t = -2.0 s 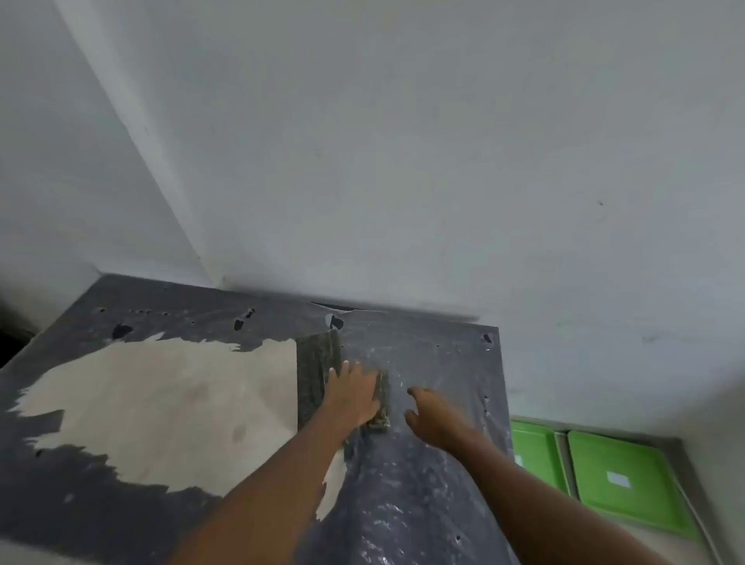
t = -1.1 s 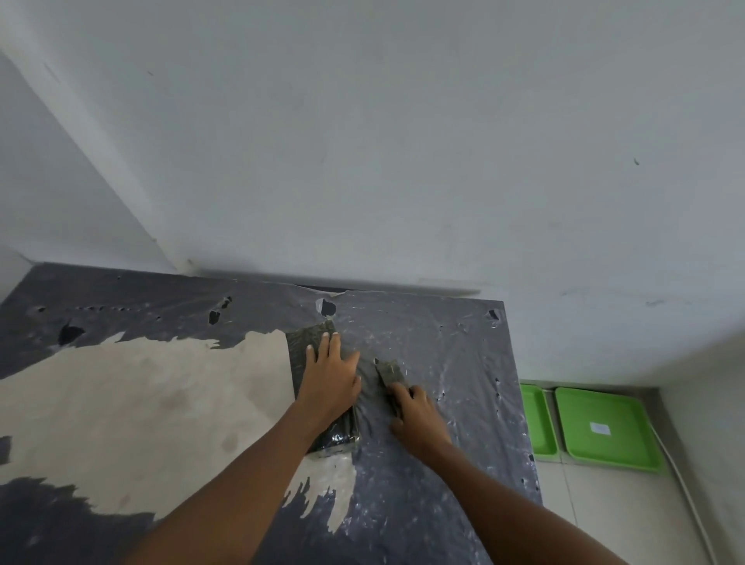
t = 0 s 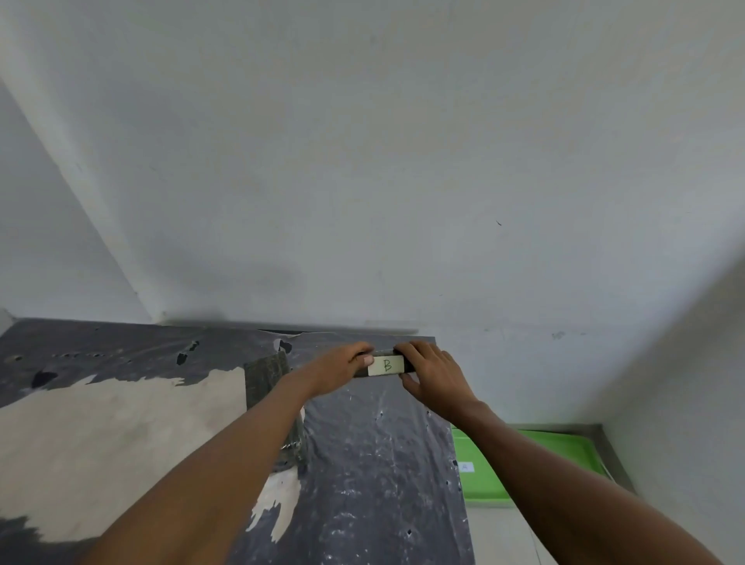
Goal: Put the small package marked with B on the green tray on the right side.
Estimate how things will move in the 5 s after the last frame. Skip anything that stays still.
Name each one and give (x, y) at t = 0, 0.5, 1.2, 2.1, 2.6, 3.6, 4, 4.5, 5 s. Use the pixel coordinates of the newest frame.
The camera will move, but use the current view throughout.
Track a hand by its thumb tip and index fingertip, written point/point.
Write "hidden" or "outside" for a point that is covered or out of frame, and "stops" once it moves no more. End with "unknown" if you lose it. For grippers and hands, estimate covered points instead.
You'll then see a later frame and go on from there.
small black package labeled B: (385, 365) (412, 390) (493, 453) (711, 459) (610, 482) (547, 458) (539, 448) stops
left hand: (372, 359)/(373, 348) (402, 402)/(404, 373) (483, 463)/(483, 431) (682, 471)/(662, 434) (578, 486)/(567, 461) (526, 471)/(521, 454) (524, 475)/(520, 457) (533, 476)/(529, 458) (564, 441)/(557, 420)
right hand: (403, 374)/(397, 351) (423, 407)/(420, 380) (509, 473)/(501, 443) (734, 482)/(714, 457) (620, 488)/(609, 473) (555, 463)/(548, 452) (550, 453)/(541, 440) (565, 474)/(559, 456) (608, 437)/(602, 416)

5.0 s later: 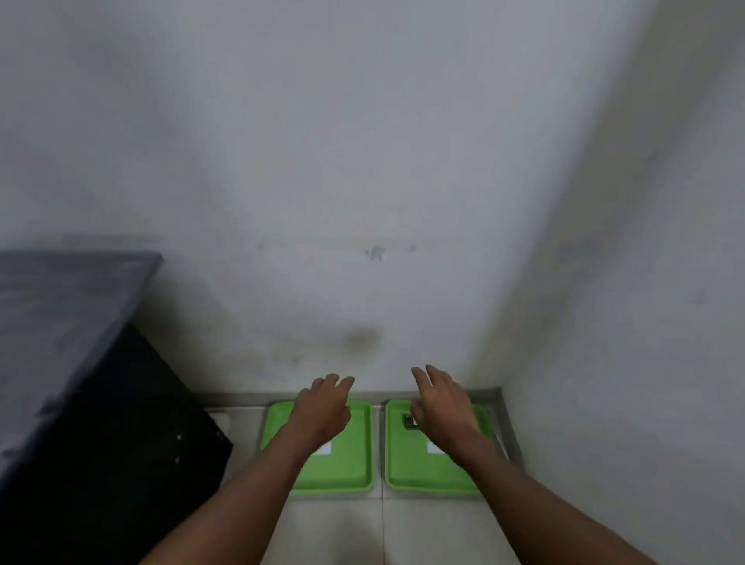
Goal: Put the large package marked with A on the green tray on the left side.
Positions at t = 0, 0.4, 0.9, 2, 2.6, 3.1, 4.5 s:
left hand: (343, 406)/(348, 373) (278, 65)/(289, 20) outside outside outside outside outside
right hand: (416, 397)/(416, 365) (410, 36)/outside outside outside outside outside outside

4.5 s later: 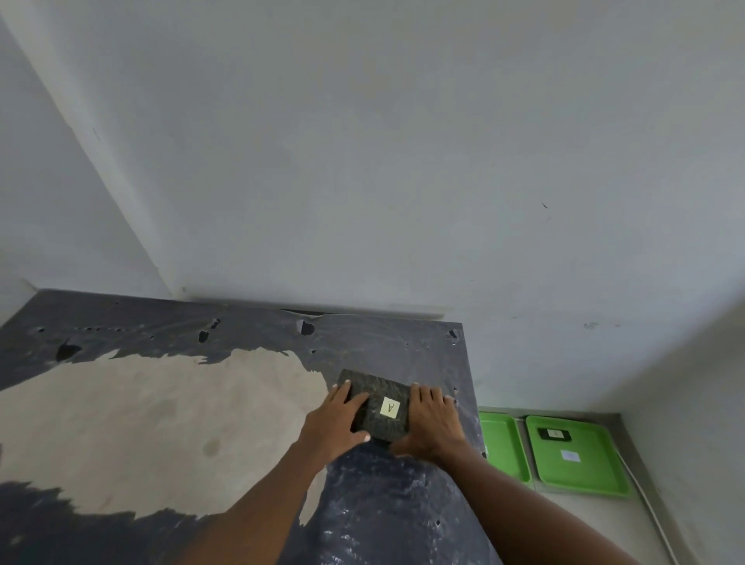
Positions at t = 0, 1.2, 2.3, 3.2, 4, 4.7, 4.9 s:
large black package labeled A: (380, 409) (384, 419) (393, 425) (574, 432) (658, 463) (582, 462) (549, 458)
left hand: (370, 434)/(364, 390) (388, 466)/(372, 387) (374, 460)/(373, 390) (562, 476)/(544, 391) (658, 511)/(635, 427) (583, 492)/(562, 431) (545, 482)/(535, 430)
right hand: (388, 448)/(413, 389) (412, 402)/(413, 388) (407, 458)/(410, 387) (613, 483)/(618, 398) (714, 510)/(713, 429) (635, 490)/(637, 444) (596, 491)/(601, 451)

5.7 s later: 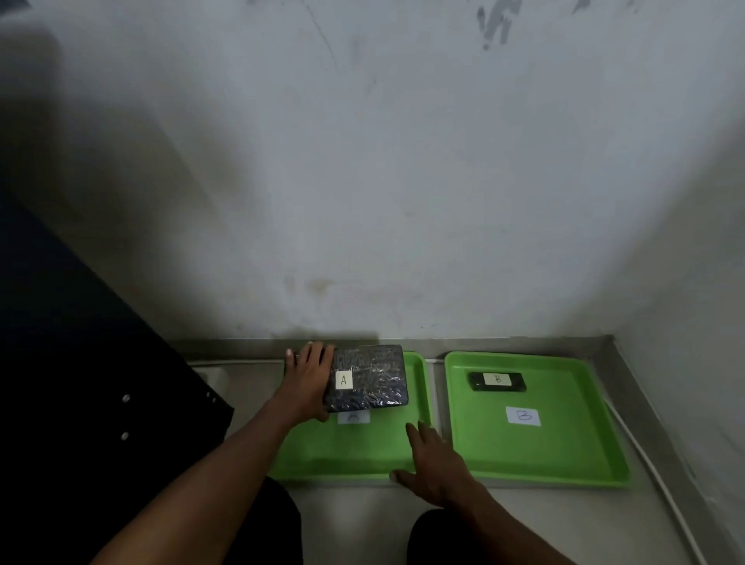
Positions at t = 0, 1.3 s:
large black package labeled A: (359, 379) (337, 373)
left hand: (330, 420)/(329, 344) (311, 402)/(314, 356)
right hand: (392, 471)/(410, 418) (387, 464)/(392, 432)

